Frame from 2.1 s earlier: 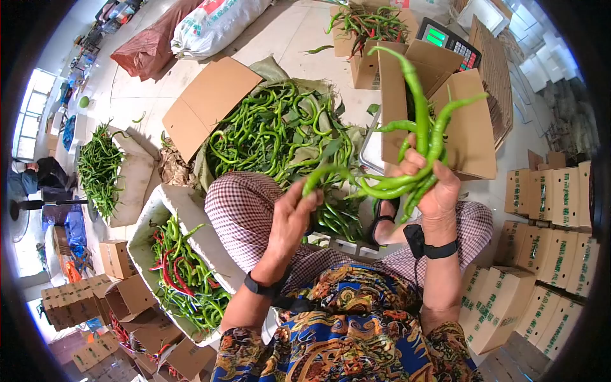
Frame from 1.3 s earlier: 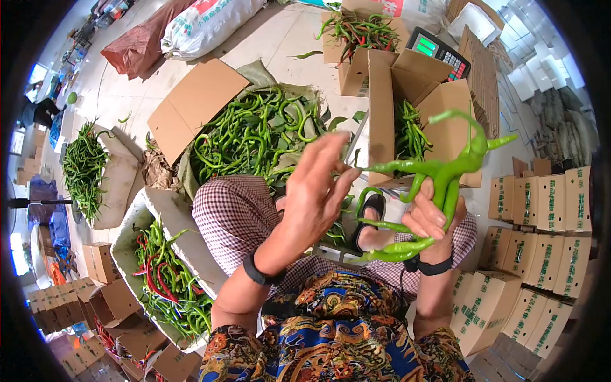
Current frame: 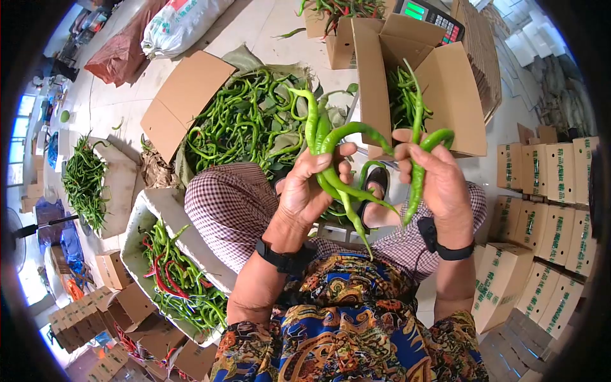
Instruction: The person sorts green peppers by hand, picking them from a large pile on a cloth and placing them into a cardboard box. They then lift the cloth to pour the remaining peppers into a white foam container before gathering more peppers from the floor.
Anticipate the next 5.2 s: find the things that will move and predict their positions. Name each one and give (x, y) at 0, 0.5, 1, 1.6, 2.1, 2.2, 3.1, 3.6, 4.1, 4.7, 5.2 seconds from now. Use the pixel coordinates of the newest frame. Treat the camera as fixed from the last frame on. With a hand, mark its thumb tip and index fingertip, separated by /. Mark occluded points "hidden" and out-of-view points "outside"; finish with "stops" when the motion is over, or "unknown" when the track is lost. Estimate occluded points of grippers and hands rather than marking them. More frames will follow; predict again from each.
bunch of green peppers: (327, 158) (355, 121) (424, 85) hidden hidden hidden hidden hidden hidden hidden hidden
pair of green peppers: (419, 162) (500, 153) (494, 133) (415, 116) hidden hidden hidden hidden hidden hidden hidden
bunch of curled green peppers: hidden hidden hidden hidden hidden hidden (239, 154) (257, 160) (286, 126) (274, 125) (298, 126)
left hand: (326, 157)/(339, 134) (365, 117)/(383, 99) (392, 45)/(382, 43) (196, 129)/(199, 125) (240, 206)/(242, 204) (243, 204)/(246, 202) (245, 157)/(248, 155) (245, 157)/(252, 153) (252, 150)/(242, 145) (274, 149)/(273, 144) (276, 152)/(275, 137)
right hand: (418, 148)/(398, 136) (496, 144)/(482, 139) (489, 127)/(479, 124) (434, 124)/(431, 110) (347, 150)/(343, 149) (316, 160)/(317, 164) (288, 125)/(285, 133) (293, 132)/(295, 114) (280, 138)/(278, 142) (276, 126)/(273, 127) (303, 126)/(299, 127)

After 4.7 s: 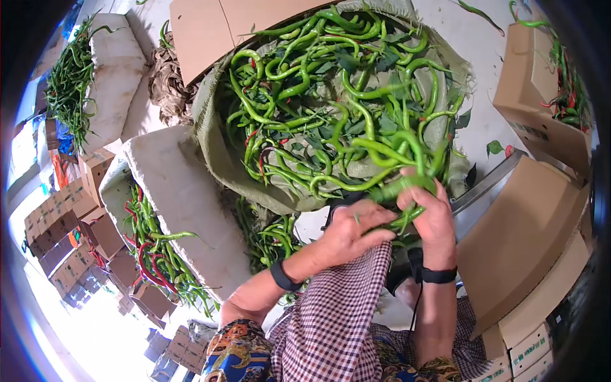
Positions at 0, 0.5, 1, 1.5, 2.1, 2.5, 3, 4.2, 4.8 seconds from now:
bunch of curled green peppers: (409, 177) (433, 193) (475, 210) (451, 201) (473, 219) (478, 217) (481, 216) (469, 222) (468, 211)
dark green pepper with red tip: hidden hidden (411, 145) (411, 145) (420, 150) (429, 173) (432, 191) hidden hidden
left hand: (385, 227)/(387, 209) (370, 183)/(383, 160) (391, 217)/(396, 201) (439, 200)/(439, 188) (421, 174)/(409, 127) (422, 201)/(425, 162) (418, 213)/(426, 186) (341, 181)/(356, 165) (360, 182)/(365, 159)
right hand: (412, 187)/(404, 173) (439, 205)/(432, 195) (486, 222)/(478, 203) (438, 218)/(443, 205) (471, 227)/(468, 215) (470, 230)/(472, 214) (469, 224)/(474, 211) (472, 229)/(466, 214) (471, 227)/(467, 215)

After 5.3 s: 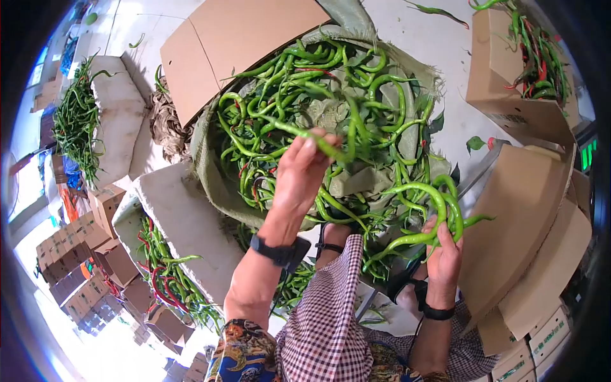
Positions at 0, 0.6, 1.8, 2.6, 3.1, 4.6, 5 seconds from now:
bunch of curled green peppers: (442, 210) (472, 280) outside outside outside hidden hidden
long curved green peppers: (325, 145) (269, 295) hidden hidden hidden hidden hidden
left hand: (311, 138)/(322, 133) (228, 271)/(249, 241) outside outside outside (227, 272)/(231, 258) (259, 247)/(256, 234)
right hand: (444, 224)/(439, 208) (469, 302)/(474, 267) unknown

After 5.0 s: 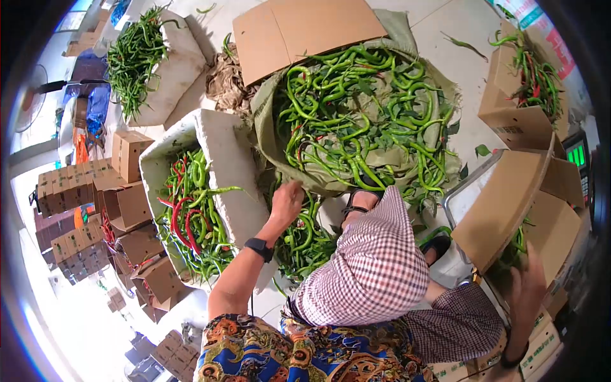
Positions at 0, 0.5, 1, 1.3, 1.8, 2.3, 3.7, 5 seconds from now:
bunch of long green peppers: hidden hidden hidden hidden (427, 128) (411, 146) (409, 141) (415, 157)
left hand: (299, 194)/(298, 182) (329, 171)/(319, 176) (354, 167)/(357, 163) (346, 175)/(345, 168) (345, 142)/(346, 130) (367, 146)/(373, 147) (402, 159)/(401, 147) (385, 157)/(385, 146)
right hand: (519, 271)/(529, 244) (376, 185)/(380, 172) (408, 158)/(414, 144) (427, 160)/(427, 155) (417, 152)/(425, 149) (411, 165)/(404, 163) (408, 136)/(400, 128) (409, 159)/(409, 154)

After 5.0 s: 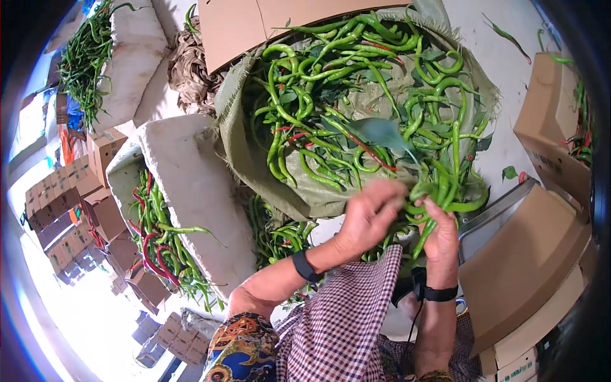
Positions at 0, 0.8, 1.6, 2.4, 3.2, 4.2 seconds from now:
bunch of long green peppers: (437, 199) (462, 219) (480, 257) (477, 253) (459, 240) (455, 221)
straight green and red pepper: (358, 143) (390, 140) (426, 170) (473, 152) hidden hidden
left hand: (397, 206)/(400, 187) (402, 177)/(403, 156) (425, 208)/(420, 207) (458, 211)/(451, 173) (302, 90)/(278, 64) (372, 124)/(367, 115)
right hand: (429, 202)/(430, 189) (453, 223)/(444, 211) (468, 258)/(459, 251) (467, 257)/(459, 258) (452, 241)/(450, 232) (446, 218)/(446, 210)

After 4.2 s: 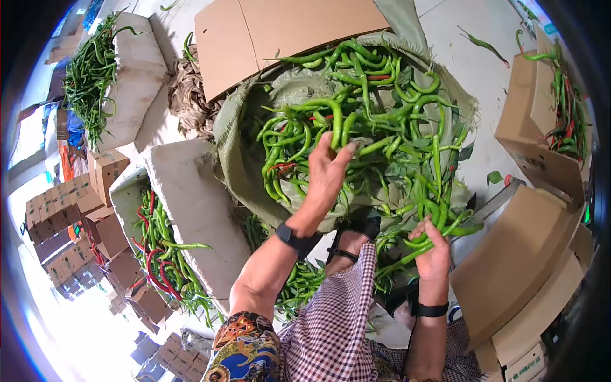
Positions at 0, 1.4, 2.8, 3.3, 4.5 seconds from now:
bunch of long green peppers: (436, 227) (456, 243) (441, 229) (438, 226) (450, 232)
handful of green peppers: hidden hidden hidden (277, 144) (353, 175)
left hand: (352, 146)/(348, 138) (360, 211)/(358, 193) (331, 184)/(335, 168) (272, 155)/(281, 147) (350, 171)/(363, 159)
right hand: (428, 225)/(428, 217) (455, 250)/(456, 228) (435, 235)/(438, 220) (432, 241)/(433, 221) (448, 242)/(448, 225)

